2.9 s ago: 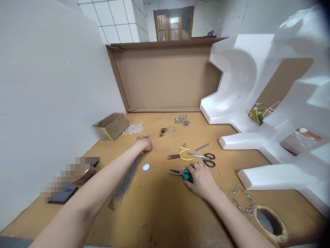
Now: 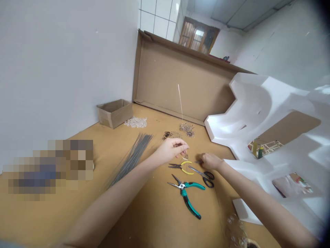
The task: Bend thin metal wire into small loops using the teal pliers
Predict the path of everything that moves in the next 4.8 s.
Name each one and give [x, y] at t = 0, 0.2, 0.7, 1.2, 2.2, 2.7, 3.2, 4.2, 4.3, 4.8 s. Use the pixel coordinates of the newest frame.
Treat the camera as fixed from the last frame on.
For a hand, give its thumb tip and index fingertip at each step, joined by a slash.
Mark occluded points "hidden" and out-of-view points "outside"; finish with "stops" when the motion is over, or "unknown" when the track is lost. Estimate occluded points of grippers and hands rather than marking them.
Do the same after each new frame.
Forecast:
long thin metal wire: [182, 116] [182, 117] [181, 116] [181, 116] [181, 115] [180, 115] [181, 115] [185, 125] [185, 125] [184, 123]
bunch of short wire pieces: hidden hidden [206, 147] [204, 152] [205, 149] [203, 151] [202, 153] [198, 160] stops

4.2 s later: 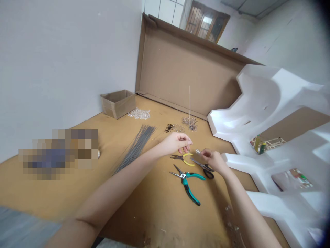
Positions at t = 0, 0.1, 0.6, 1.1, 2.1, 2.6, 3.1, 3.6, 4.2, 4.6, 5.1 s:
long thin metal wire: [189, 117] [189, 116] [188, 114] [188, 115] [192, 117] [194, 115] [204, 136] [202, 151] [203, 147] [198, 149] [202, 137]
left hand: [193, 143]/[192, 145] [193, 143]/[192, 146] [191, 141]/[190, 144] [191, 141]/[190, 144] [194, 143]/[193, 145] [194, 145]/[195, 145] [198, 151]/[197, 151] [201, 162]/[198, 163] [205, 154]/[201, 152] [197, 149]/[196, 150] [194, 147]/[194, 147]
right hand: [201, 156]/[201, 157] [209, 154]/[207, 155] [207, 152]/[206, 154] [205, 153]/[206, 156] [192, 159]/[192, 159] [190, 161]/[190, 160] [202, 152]/[202, 151] [206, 150]/[206, 149] [202, 152]/[203, 152] [198, 166]/[198, 152] [191, 193]/[187, 173]

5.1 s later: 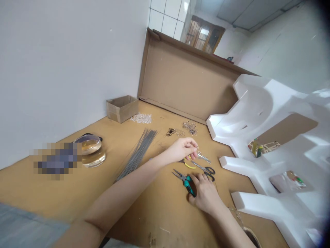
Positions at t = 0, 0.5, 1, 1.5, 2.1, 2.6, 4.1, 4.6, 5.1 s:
teal-handled pliers: [187, 183] [199, 178] [208, 166] [196, 178] [193, 180] stops
long thin metal wire: [203, 140] [212, 127] [202, 136] [192, 154] [193, 165] [192, 168] [193, 167] [196, 165] [201, 161]
left hand: [196, 149]/[196, 149] [197, 146]/[196, 146] [194, 154]/[190, 153] [185, 169]/[186, 168] [184, 179]/[187, 177] [184, 179]/[187, 178] [181, 180]/[186, 179] [180, 179]/[184, 178] [178, 183]/[175, 184]
right hand: [193, 194]/[189, 175] [204, 187]/[197, 173] [206, 174]/[201, 162] [197, 188]/[191, 180] [196, 190]/[189, 184] [194, 189]/[187, 184] [192, 192]/[187, 189] [191, 189]/[188, 187] [193, 188]/[191, 187]

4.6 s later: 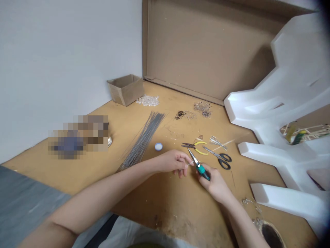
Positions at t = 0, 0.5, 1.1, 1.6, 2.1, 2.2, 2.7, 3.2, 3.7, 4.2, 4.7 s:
teal-handled pliers: [201, 169] [201, 169] [207, 166] [207, 165] [202, 170] [201, 171] [201, 174] [215, 164] [215, 164] [214, 164] [213, 169]
long thin metal wire: [209, 153] [216, 149] [187, 150] [189, 151] [201, 148] [203, 150] [204, 140] [187, 137] [190, 133] [196, 135] [201, 143]
left hand: [189, 168]/[194, 167] [185, 172]/[182, 172] [190, 159]/[188, 159] [187, 163]/[184, 164] [200, 154]/[199, 154] [202, 157]/[202, 157] [204, 152]/[203, 153] [189, 151]/[186, 151] [187, 153]/[186, 154] [189, 155]/[187, 156] [195, 164]/[192, 163]
right hand: [201, 178]/[198, 176] [204, 177]/[202, 176] [208, 174]/[205, 170] [209, 173]/[205, 168] [205, 178]/[201, 172] [205, 179]/[201, 173] [204, 180]/[199, 170] [216, 171]/[213, 166] [215, 171]/[213, 166] [214, 170]/[212, 167] [213, 178]/[207, 173]

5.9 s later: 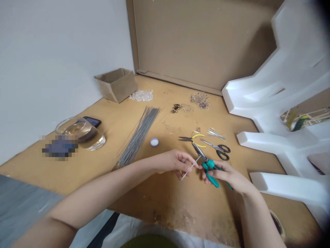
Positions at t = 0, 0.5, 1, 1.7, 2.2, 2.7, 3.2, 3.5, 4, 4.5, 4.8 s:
teal-handled pliers: [208, 166] [207, 166] [208, 166] [200, 160] [201, 159] [198, 166] [193, 171] [192, 172] [213, 156] [214, 153] [210, 156]
long thin metal wire: [194, 164] [194, 164] [194, 163] [190, 155] [189, 157] [182, 145] [192, 154] [193, 152] [182, 137] [193, 156] [196, 165]
left hand: [194, 172]/[199, 168] [193, 171]/[199, 169] [193, 171]/[199, 169] [187, 165]/[190, 163] [186, 169]/[186, 168] [188, 149]/[186, 148] [189, 157]/[191, 157] [190, 158]/[189, 160] [183, 144]/[182, 145] [197, 164]/[191, 163] [197, 173]/[194, 174]
right hand: [209, 173]/[202, 171] [208, 173]/[202, 172] [208, 172]/[202, 172] [201, 168]/[199, 168] [204, 165]/[202, 162] [201, 172]/[198, 169] [197, 177]/[196, 174] [196, 177]/[195, 174] [214, 164]/[212, 154] [203, 158]/[203, 151] [200, 161]/[199, 155]

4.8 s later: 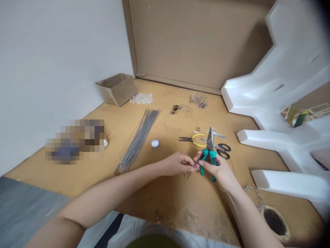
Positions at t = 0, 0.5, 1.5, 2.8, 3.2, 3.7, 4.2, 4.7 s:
teal-handled pliers: [209, 154] [210, 155] [211, 151] [205, 164] [205, 164] [204, 164] [202, 162] [199, 159]
long thin metal wire: [196, 165] [196, 165] [189, 145] [191, 163] [191, 164] [190, 165] [186, 163] [182, 161]
left hand: [197, 172]/[194, 173] [197, 170]/[196, 171] [187, 150]/[187, 152] [192, 170]/[198, 166] [192, 171]/[198, 167] [191, 172]/[198, 167] [189, 170]/[195, 166] [184, 166]/[190, 162]
right hand: [199, 160]/[199, 154] [199, 161]/[200, 156] [202, 155]/[202, 150] [202, 168]/[200, 170] [203, 167]/[202, 171] [202, 168]/[201, 173] [197, 167]/[200, 171] [194, 164]/[194, 166]

